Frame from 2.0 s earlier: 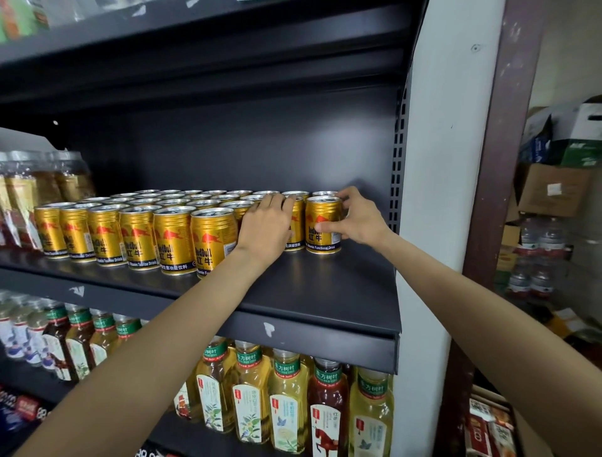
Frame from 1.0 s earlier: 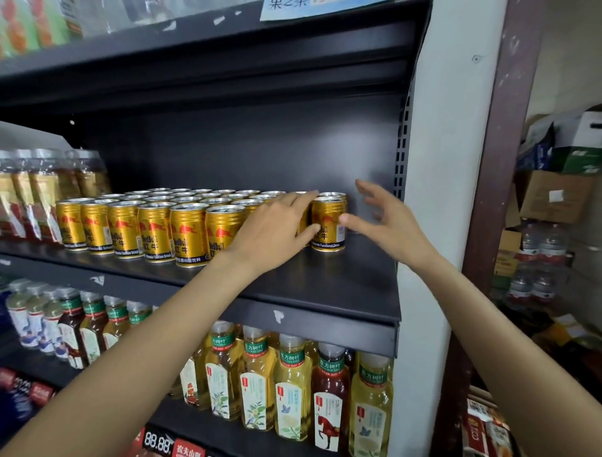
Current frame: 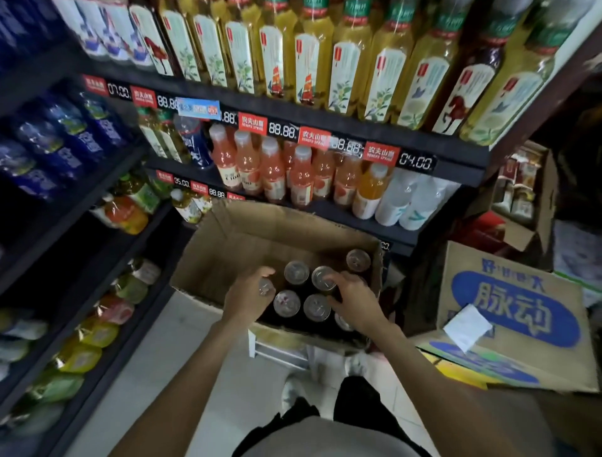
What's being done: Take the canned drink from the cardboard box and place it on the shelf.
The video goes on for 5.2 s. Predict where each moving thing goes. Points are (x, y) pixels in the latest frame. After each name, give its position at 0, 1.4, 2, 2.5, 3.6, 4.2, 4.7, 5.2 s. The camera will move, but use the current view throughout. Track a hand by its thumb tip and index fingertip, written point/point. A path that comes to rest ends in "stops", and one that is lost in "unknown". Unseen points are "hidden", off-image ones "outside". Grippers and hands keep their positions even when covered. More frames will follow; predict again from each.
gold Red Bull can: (296, 273) (342, 137) outside outside outside outside stops
gold Red Bull can: (324, 279) (418, 161) outside outside outside outside outside outside
left hand: (273, 288)/(273, 270) (366, 103)/(340, 85) unknown
right hand: (329, 296)/(325, 274) (421, 141)/(425, 113) outside outside outside outside outside outside

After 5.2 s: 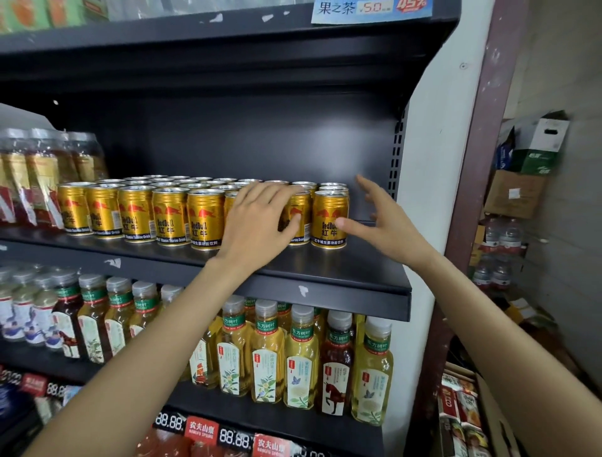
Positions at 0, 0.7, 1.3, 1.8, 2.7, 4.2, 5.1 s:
gold Red Bull can: outside outside outside outside outside (385, 231) (391, 221)
gold Red Bull can: outside outside outside outside outside (382, 207) (394, 193)
left hand: (298, 213)/(297, 187) outside outside outside outside (391, 210)/(356, 198) (392, 230)/(369, 189)
right hand: (335, 222)/(353, 177) outside outside outside outside (368, 192)/(385, 186) (385, 210)/(386, 192)

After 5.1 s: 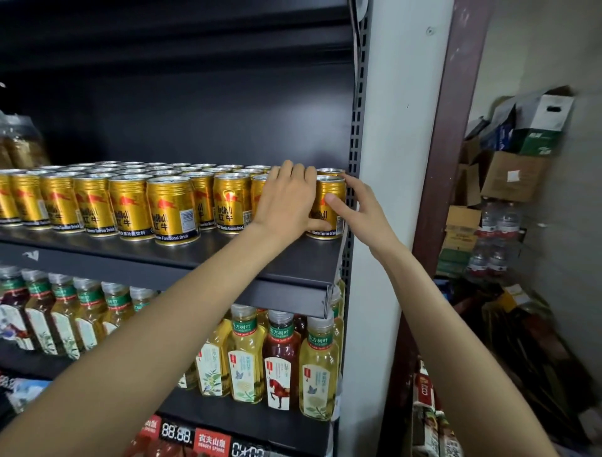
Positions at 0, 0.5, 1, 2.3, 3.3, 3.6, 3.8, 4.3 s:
gold Red Bull can: (324, 207) (276, 207) (276, 207) (264, 207) stops
gold Red Bull can: (332, 175) (317, 199) stops
left hand: (334, 217)/(310, 172) (298, 211)/(294, 163) (300, 210)/(296, 161) (147, 239)/(164, 233) outside outside outside outside/(66, 415)
right hand: (326, 195)/(332, 175) (319, 190)/(321, 171) (318, 189)/(329, 168) (265, 264)/(264, 240) outside outside outside outside/(178, 418)

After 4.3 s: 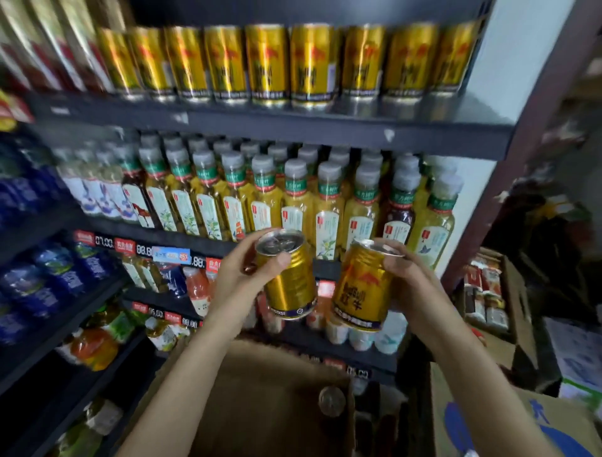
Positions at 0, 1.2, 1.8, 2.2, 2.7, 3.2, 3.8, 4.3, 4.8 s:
gold Red Bull can: (286, 274) (374, 69) (362, 66) stops
gold Red Bull can: (365, 285) (427, 72) (411, 69) (409, 71) (416, 64) stops
gold Red Bull can: outside outside outside outside outside outside outside (275, 426) (287, 326)
gold Red Bull can: (331, 401) (331, 401) (331, 401) (331, 401) (331, 401) (331, 401) (326, 406) (318, 400) (358, 328)
left hand: (287, 264)/(284, 235) (390, 83)/(353, 7) (371, 77)/(349, 12) (371, 82)/(351, 15) (318, 132)/(324, 122) (268, 417)/(271, 399) outside/(330, 455) (286, 452)/(275, 417) (291, 308)/(287, 285)
right hand: (381, 266)/(365, 243) (419, 66)/(451, 8) (405, 70)/(433, 20) (398, 85)/(417, 35) (410, 153)/(417, 125) (317, 416)/(309, 399) (331, 400)/(321, 375) (323, 415)/(324, 379) (367, 304)/(363, 286)

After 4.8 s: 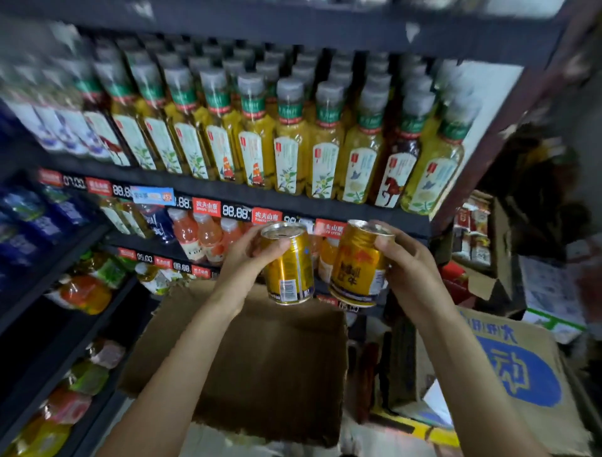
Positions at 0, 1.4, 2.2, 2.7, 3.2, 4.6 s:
gold Red Bull can: (287, 263) outside outside outside outside outside
gold Red Bull can: (360, 264) outside outside stops
left hand: (291, 244)/(284, 223) outside outside outside outside outside
right hand: (372, 239)/(365, 223) outside outside outside outside outside

